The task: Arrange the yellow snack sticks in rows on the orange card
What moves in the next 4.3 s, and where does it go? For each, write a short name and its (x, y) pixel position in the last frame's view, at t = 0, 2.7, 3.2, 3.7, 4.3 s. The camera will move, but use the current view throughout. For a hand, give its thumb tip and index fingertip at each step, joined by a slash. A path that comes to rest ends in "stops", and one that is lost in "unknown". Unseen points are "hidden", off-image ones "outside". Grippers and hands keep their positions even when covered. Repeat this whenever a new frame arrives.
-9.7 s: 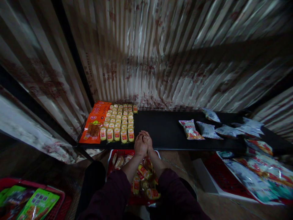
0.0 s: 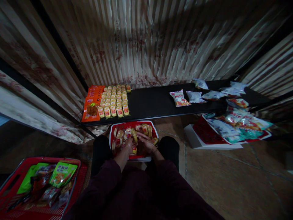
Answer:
yellow snack packet with red label: hidden (140, 128) (140, 120) (138, 115) (136, 110)
right hand: (139, 138)/(137, 134) (140, 134)/(140, 129) (141, 126)/(141, 123) (140, 120)/(140, 118) (138, 114)/(138, 113)

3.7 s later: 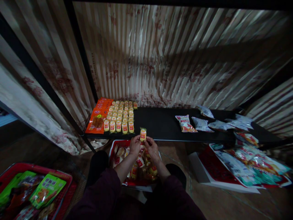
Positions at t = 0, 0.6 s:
yellow snack packet with red label: (143, 134) (141, 128)
left hand: (141, 142)/(142, 136) (139, 136)/(141, 131)
right hand: (144, 141)/(144, 138) (143, 134)/(143, 132)

